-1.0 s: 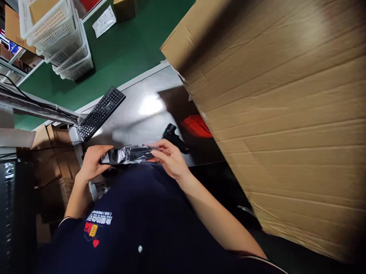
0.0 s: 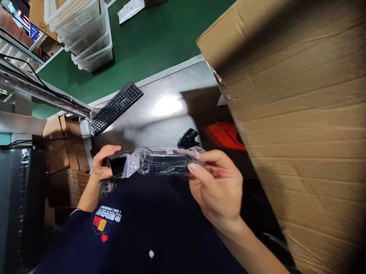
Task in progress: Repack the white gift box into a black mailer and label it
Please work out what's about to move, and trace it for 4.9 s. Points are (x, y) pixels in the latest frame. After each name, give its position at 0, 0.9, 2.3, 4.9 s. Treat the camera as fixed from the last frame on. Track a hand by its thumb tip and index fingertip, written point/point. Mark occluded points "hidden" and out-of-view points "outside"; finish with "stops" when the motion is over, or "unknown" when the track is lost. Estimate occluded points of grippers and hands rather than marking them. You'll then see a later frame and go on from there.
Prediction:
slim black product box: (117, 166) (113, 160) (120, 156) (171, 108)
black item in clear plastic bag: (159, 161) (146, 157) (145, 160) hidden
left hand: (122, 173)/(114, 153) (122, 168)/(117, 149) (120, 165)/(117, 153) (176, 110)/(164, 106)

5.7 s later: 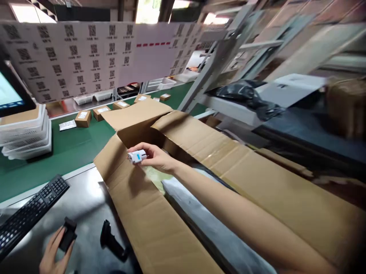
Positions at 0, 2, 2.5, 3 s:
slim black product box: hidden (75, 246) (28, 264) (73, 243)
white travel plug adapter: (137, 157) hidden hidden (195, 201)

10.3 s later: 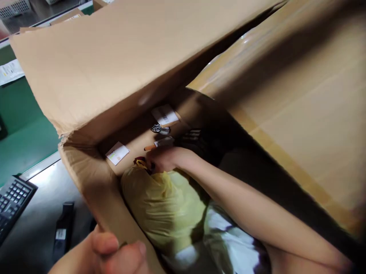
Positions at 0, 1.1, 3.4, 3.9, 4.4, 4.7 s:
large cardboard carton: hidden (218, 197) hidden hidden outside outside
right hand: (153, 170)/(150, 168) (122, 130)/(131, 121) unknown

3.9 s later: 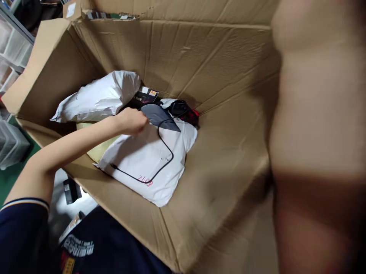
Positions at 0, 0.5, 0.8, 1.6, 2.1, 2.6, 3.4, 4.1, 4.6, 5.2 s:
white travel plug adapter: hidden outside outside outside outside outside outside (283, 21) (262, 39) (264, 36)
large cardboard carton: hidden (156, 112) (154, 116) (164, 116) (174, 109) (169, 114) (170, 119) (171, 115) (164, 104) (165, 106)
black charger with cable: (176, 109) (176, 109) (177, 106) (128, 94) (125, 111) stops
red and black harness: (192, 116) (192, 116) (192, 116) (192, 116) (197, 112) (190, 104) (174, 83) (224, 39) (188, 61) (180, 68)
left hand: (140, 125)/(140, 126) (123, 163)/(124, 165) (168, 122)/(177, 99) (126, 102)/(132, 87) (195, 106)/(201, 106) unknown

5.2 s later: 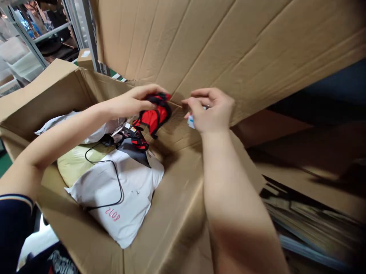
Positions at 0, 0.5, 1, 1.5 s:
red and black harness: (152, 119) (158, 148) stops
left hand: (149, 104)/(155, 96) (128, 177)/(137, 165) (144, 151)/(149, 145) (144, 155)/(147, 149)

